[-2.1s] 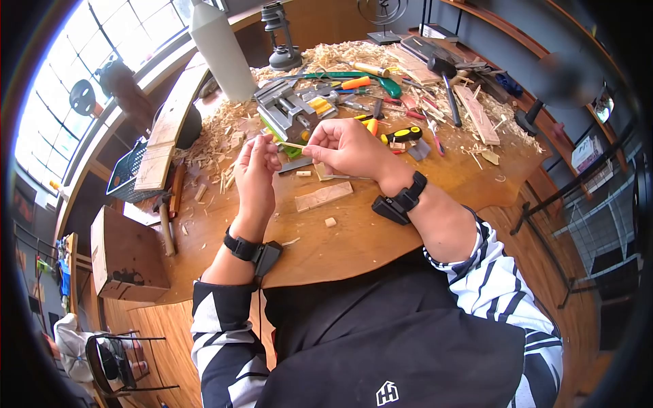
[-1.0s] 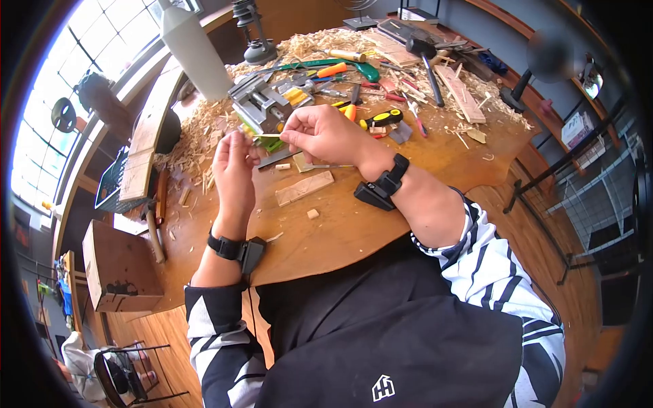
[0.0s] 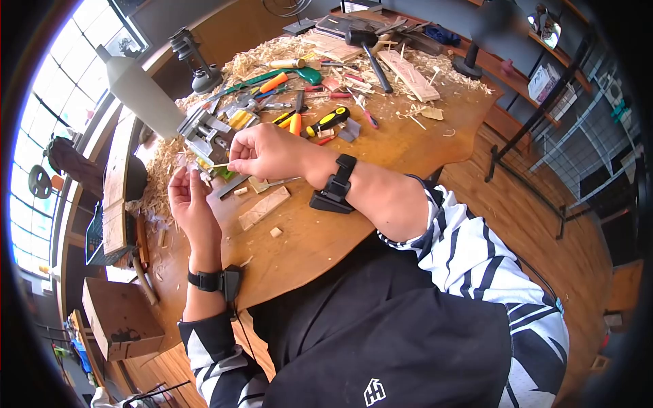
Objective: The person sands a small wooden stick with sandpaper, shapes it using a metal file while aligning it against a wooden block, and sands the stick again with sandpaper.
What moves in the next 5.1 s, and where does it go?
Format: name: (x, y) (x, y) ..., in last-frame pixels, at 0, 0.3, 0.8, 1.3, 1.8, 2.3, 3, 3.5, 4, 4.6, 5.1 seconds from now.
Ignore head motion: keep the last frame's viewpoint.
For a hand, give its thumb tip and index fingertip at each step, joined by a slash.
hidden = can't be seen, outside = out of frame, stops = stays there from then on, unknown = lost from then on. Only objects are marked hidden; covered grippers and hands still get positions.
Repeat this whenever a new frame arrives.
small wooden stick: (219, 165) (218, 163) (218, 164) (221, 170) (223, 172) (219, 168) (219, 170) (218, 170) (218, 172) (228, 177) hidden
left hand: (181, 172)/(191, 169) (181, 173)/(186, 169) (198, 172)/(201, 171) (209, 172)/(215, 168) (211, 173)/(215, 170) (209, 173)/(214, 172) (207, 174)/(212, 174) (203, 173)/(208, 174) unknown
right hand: (231, 170)/(238, 165) (231, 165)/(237, 164) (230, 170)/(236, 164) (231, 174)/(237, 167) (231, 175)/(237, 169) (229, 166)/(237, 169) (229, 170)/(236, 168) (228, 160)/(235, 169) (228, 171)/(234, 173) (242, 184)/(245, 176) (349, 196)/(333, 185)

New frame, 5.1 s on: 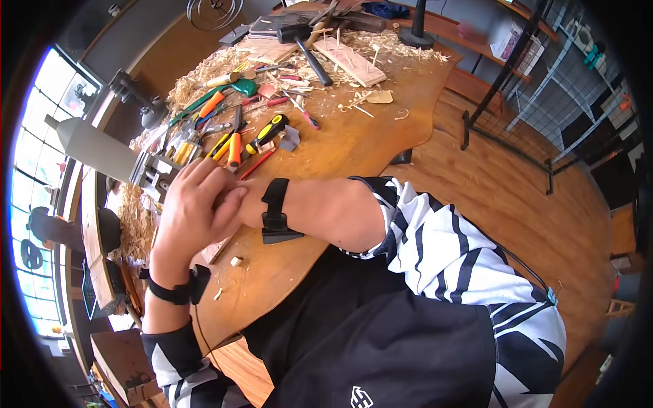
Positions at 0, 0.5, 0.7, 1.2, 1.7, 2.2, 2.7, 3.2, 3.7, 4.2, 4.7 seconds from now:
small wooden stick: hidden hidden hidden hidden hidden (154, 217) (160, 230) (159, 220) (162, 220) (180, 232) (188, 234)
thin wooden stick: hidden hidden hidden hidden hidden hidden hidden hidden hidden (188, 174) (171, 214)
left hand: (235, 191)/(225, 189) (233, 196)/(223, 192) (245, 195)/(234, 190) (217, 206)/(206, 203) (206, 211)/(195, 204) (137, 217)/(136, 207) (145, 222)/(149, 217) (144, 223)/(148, 217) (146, 224)/(151, 218) (168, 224)/(172, 215) (177, 224)/(182, 216)
right hand: (292, 213)/(272, 206) (303, 210)/(294, 205) (298, 211)/(294, 205) (306, 213)/(298, 205) (198, 234)/(195, 227) (171, 221)/(176, 213) (164, 157)/(173, 154) (320, 26)/(338, 18) (335, 27)/(352, 26) (179, 156)/(190, 157) (158, 203)/(175, 207)

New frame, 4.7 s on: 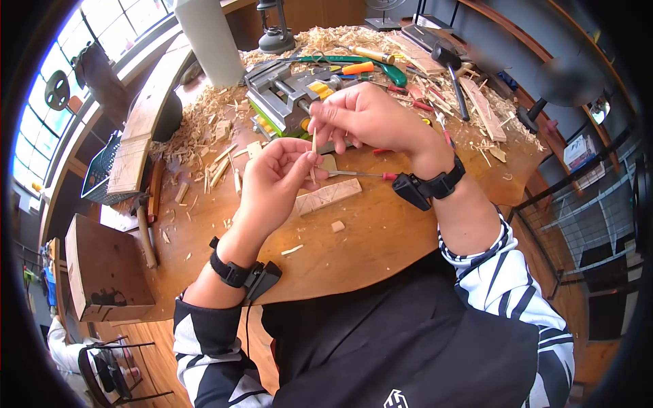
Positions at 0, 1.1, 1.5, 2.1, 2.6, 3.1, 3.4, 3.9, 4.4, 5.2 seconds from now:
small wooden stick: (313, 171) (303, 157) (308, 163) (313, 167) (311, 166) (311, 166) (311, 165) (308, 162) (308, 162) (270, 145)
thin wooden stick: (314, 140) (316, 156) (317, 165) (321, 170) (318, 170) (319, 169) (318, 169) (319, 170) (319, 169) (300, 144)
left hand: (311, 153)/(314, 149) (296, 141)/(302, 135) (302, 146)/(306, 142) (306, 148)/(310, 145) (305, 148)/(308, 146) (305, 148)/(307, 147) (303, 147)/(305, 147) (299, 145)/(300, 143) (300, 145)/(302, 143) (251, 130)/(261, 129)
right hand: (313, 119)/(319, 135) (315, 142)/(315, 143) (313, 151)/(317, 151) (312, 156)/(319, 156) (311, 156)/(316, 155) (311, 156)/(317, 156) (311, 155)/(315, 155) (309, 158)/(311, 159) stops

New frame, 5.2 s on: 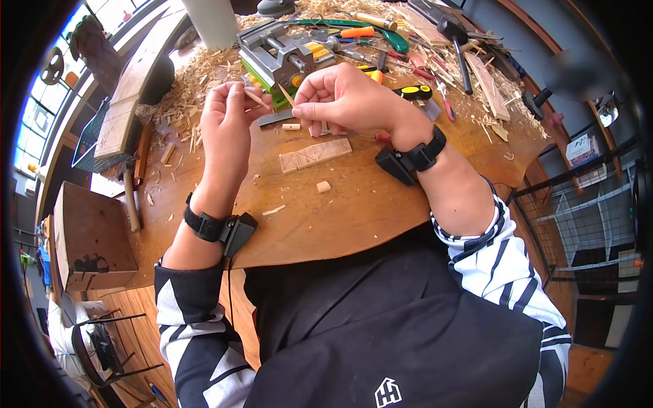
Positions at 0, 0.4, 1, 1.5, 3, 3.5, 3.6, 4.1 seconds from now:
small wooden stick: (256, 99) (285, 95) (279, 91) (277, 92) (254, 90) (268, 85) (282, 89) (264, 97)
thin wooden stick: (288, 97) hidden hidden hidden hidden (291, 63) hidden hidden
left hand: (238, 83)/(248, 83) (289, 97)/(290, 95) (256, 80)/(262, 84) (256, 82)/(263, 87) (245, 82)/(258, 86) (259, 84)/(272, 84) (270, 86)/(285, 82) (270, 99)/(295, 88)
right hand: (296, 115)/(299, 114) (296, 111)/(295, 108) (297, 98)/(297, 103) (298, 102)/(292, 103) (374, 16)/(372, 25) (303, 77)/(308, 83) (295, 89)/(298, 94) (292, 104)/(293, 99)

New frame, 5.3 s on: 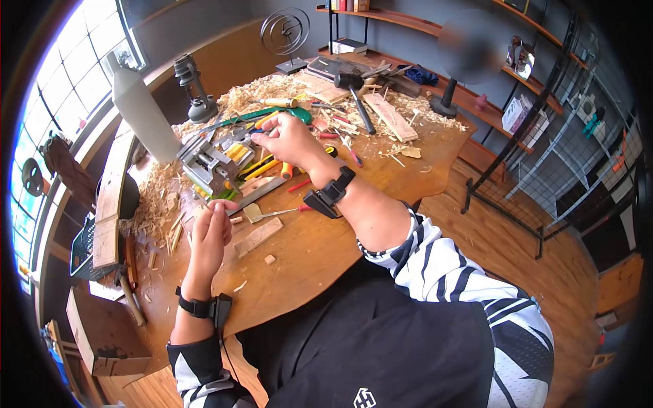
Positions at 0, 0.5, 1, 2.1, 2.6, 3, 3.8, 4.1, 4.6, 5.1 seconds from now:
small wooden stick: (202, 201) (214, 201) (227, 201) (246, 227) (245, 213) (231, 200) (224, 200) (223, 198) (230, 198) (230, 198)
small metal file with red handle: (287, 211) (287, 211) (287, 211) (287, 211) (287, 211) (278, 208) (235, 180) (236, 177) stops
left hand: (220, 204)/(236, 208) (239, 218)/(249, 225) (225, 205)/(230, 206) (238, 220)/(237, 229) (230, 211)/(233, 217) (214, 202)/(221, 206) (210, 200)/(216, 203) (210, 200)/(216, 203) (226, 208)/(235, 209) (224, 206)/(236, 208)
right hand: (256, 135)/(264, 135) (237, 222)/(233, 215) (235, 201)/(239, 197) (269, 208)/(271, 200) (277, 215)/(279, 209) (258, 202)/(264, 199) (233, 198)/(236, 196) (235, 197)/(239, 195) (230, 189)/(231, 187) (230, 192)/(231, 191)

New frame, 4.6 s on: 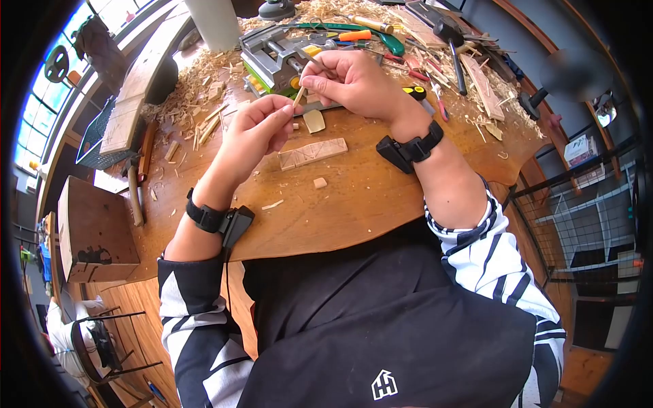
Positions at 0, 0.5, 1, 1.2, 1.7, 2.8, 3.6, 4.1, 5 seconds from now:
small wooden stick: (299, 96) (299, 96) (299, 103) (303, 128) (307, 150) (322, 151) (323, 154) (321, 154) (316, 156)
small metal file with red handle: (324, 67) (325, 71) (322, 71) (320, 98) (327, 124) hidden hidden hidden hidden
left hand: (289, 107)/(299, 112) (288, 103)/(301, 110) (289, 108)/(294, 115) (292, 130)/(291, 138) (291, 147)/(288, 150) (307, 154)/(299, 155) stops
right hand: (304, 85)/(305, 84) (304, 88)/(303, 88) (309, 95)/(311, 94) (315, 123)/(322, 120) (324, 148)/(333, 143) (341, 146)/(340, 140) (334, 151)/(342, 144) stops

